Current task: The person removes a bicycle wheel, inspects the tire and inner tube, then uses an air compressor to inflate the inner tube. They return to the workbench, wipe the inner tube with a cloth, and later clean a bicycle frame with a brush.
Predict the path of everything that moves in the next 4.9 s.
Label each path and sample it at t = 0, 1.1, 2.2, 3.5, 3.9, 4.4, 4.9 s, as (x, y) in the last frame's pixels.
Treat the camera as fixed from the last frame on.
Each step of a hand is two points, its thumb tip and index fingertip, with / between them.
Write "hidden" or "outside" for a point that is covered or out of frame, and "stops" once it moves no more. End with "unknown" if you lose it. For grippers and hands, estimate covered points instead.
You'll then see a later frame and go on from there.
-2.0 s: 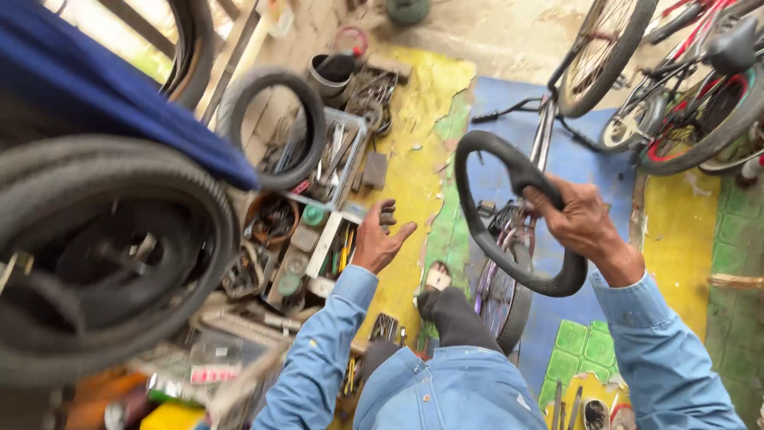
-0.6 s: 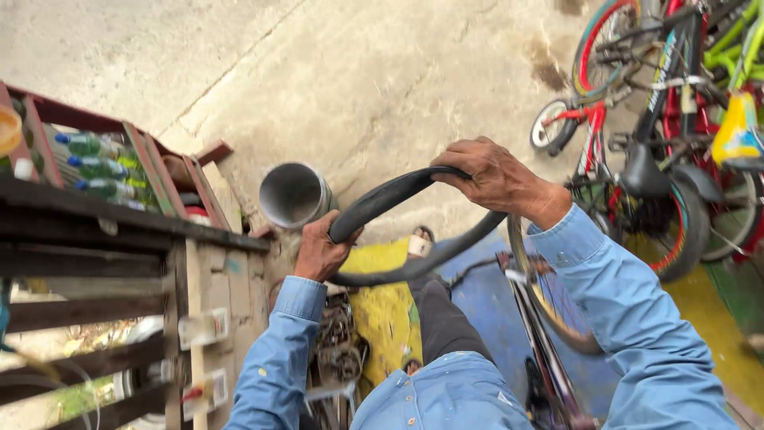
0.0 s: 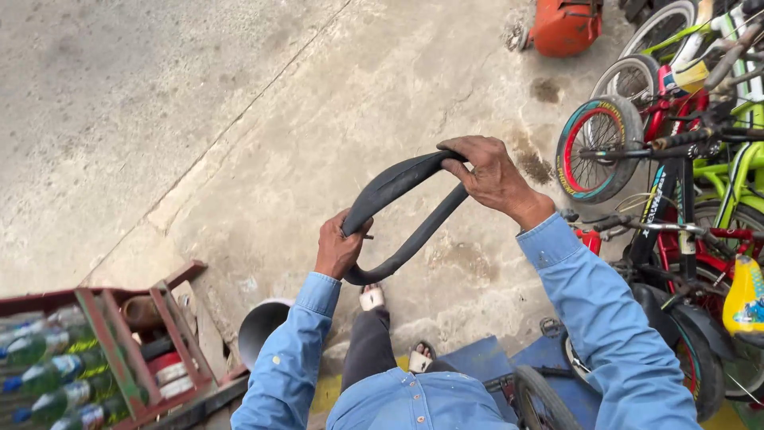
black rubber inner tube: (406, 215) (347, 54) outside outside outside outside outside
left hand: (367, 219)/(364, 217) (335, 32)/(317, 37) outside outside outside outside outside
right hand: (446, 161)/(446, 143) (529, 85)/(532, 89) outside outside outside outside outside

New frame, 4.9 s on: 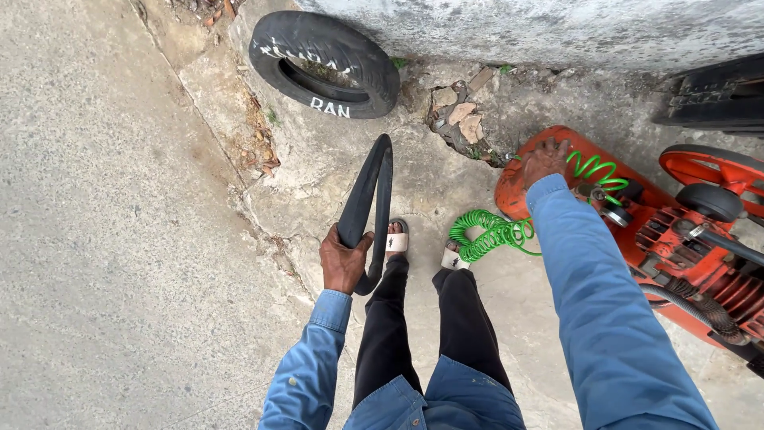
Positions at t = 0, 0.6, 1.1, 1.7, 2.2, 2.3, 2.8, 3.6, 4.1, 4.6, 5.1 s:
black rubber inner tube: (368, 213) (374, 208) (407, 205) (418, 207) (440, 196) (427, 197) (358, 177) (381, 189) (365, 214) (382, 203) (391, 210)
green coiled air hose with metal chuck: (507, 231) (532, 226) (529, 233) (460, 252) (428, 258) (437, 257) (495, 237) (489, 240) (483, 241) stops
left hand: (370, 234)/(354, 232) (380, 226)/(364, 221) (416, 201)/(404, 202) (434, 226)/(429, 220) (422, 259)/(414, 237) (405, 244)/(395, 211) (356, 186)/(353, 178) (362, 199)/(360, 161) (356, 220)/(353, 200) (358, 230)/(357, 213) (361, 230)/(358, 216)
right hand: (527, 167)/(528, 155) (587, 132)/(606, 124) (611, 189)/(622, 201) (418, 290)/(420, 272) (456, 186)/(447, 185) (452, 196)/(445, 200) (429, 244)/(429, 240) (427, 245)/(423, 264) (422, 253)/(419, 273) (420, 263)/(411, 284) (417, 263)/(398, 276)

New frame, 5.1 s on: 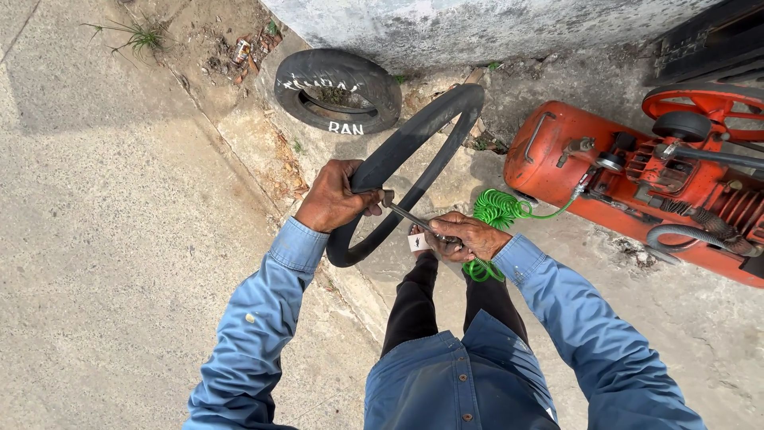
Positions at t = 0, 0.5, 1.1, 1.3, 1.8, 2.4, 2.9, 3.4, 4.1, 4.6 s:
black rubber inner tube: (405, 174) (404, 157) (362, 142) (355, 147) (360, 145) (384, 142) (390, 140) (436, 140) (430, 138) (435, 131)
left hand: (382, 194)/(379, 185) (388, 177)/(381, 166) (289, 111)/(295, 114) (284, 115)/(289, 117) (287, 114)/(291, 115) (323, 116)/(323, 117) (367, 141)/(362, 139) (384, 149)/(382, 146) (395, 145)/(395, 135) (401, 139)/(400, 132)
right hand: (435, 224)/(421, 240) (446, 218)/(443, 234) (420, 279)/(416, 238) (422, 279)/(418, 247) (425, 273)/(421, 247) (432, 267)/(431, 241) (438, 228)/(437, 224) (435, 202)/(427, 215) (446, 190)/(443, 210) (452, 186)/(447, 207)

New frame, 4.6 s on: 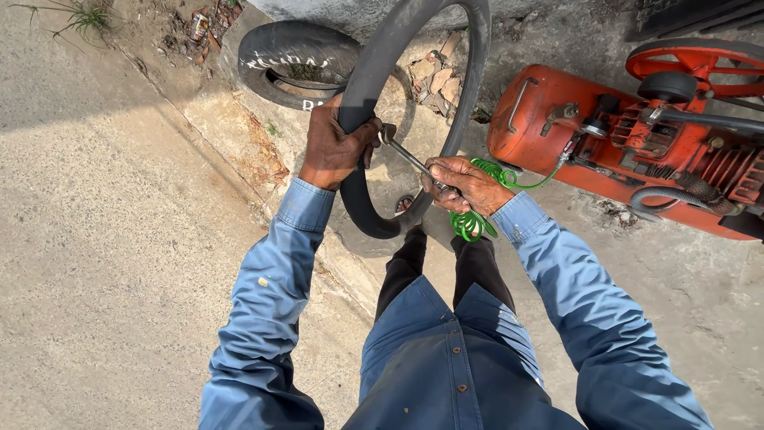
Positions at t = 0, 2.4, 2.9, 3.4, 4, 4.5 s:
black rubber inner tube: (414, 112) (372, 151) (383, 154) (411, 142) (409, 132) (410, 127)
green coiled air hose with metal chuck: (487, 185) hidden hidden (548, 51) stops
left hand: (378, 123)/(376, 115) (353, 161)/(333, 159) (366, 170)/(346, 167) (397, 163)/(377, 157) (396, 158)/(378, 152) (399, 157)/(379, 144)

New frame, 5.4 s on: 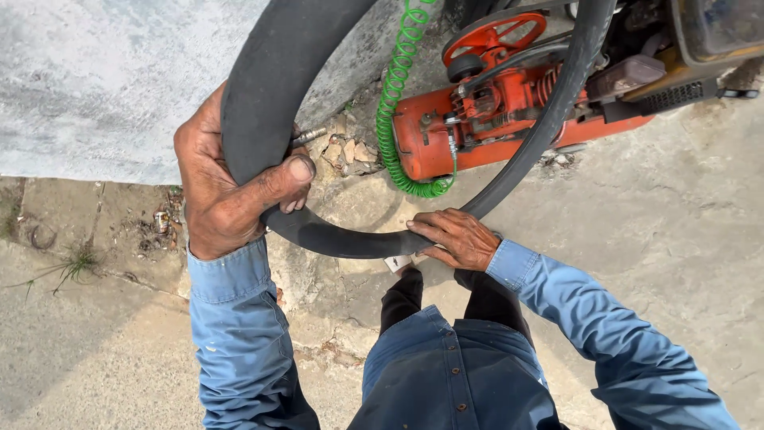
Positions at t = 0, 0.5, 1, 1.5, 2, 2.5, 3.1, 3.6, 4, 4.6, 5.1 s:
black rubber inner tube: (418, 96) (673, 161) outside outside outside outside outside outside outside outside outside
left hand: (308, 160)/(288, 93) (726, 126)/(703, 95) outside outside outside outside outside outside outside outside outside
right hand: (425, 255)/(410, 224) (606, 312)/(611, 291) outside outside outside outside outside outside outside outside outside

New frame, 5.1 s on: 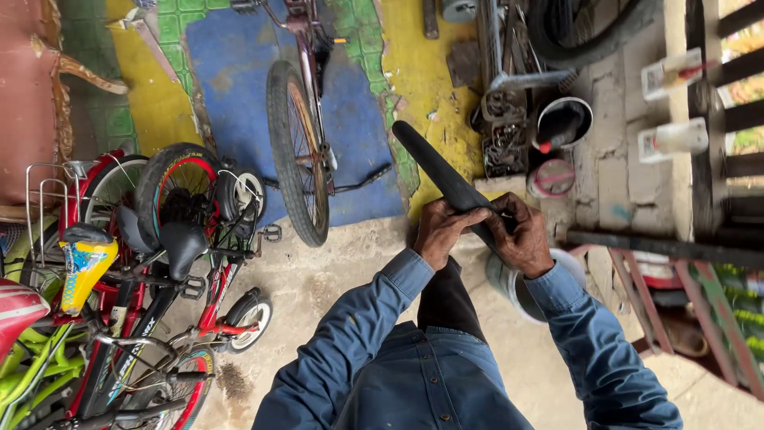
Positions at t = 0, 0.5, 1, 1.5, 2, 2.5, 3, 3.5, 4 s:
black rubber inner tube: (450, 185) (461, 97) outside outside outside outside outside outside outside
left hand: (481, 213)/(481, 206) (488, 86)/(486, 87) outside outside outside outside outside outside outside
right hand: (484, 211)/(490, 209) (494, 91)/(493, 92) outside outside outside outside outside outside outside

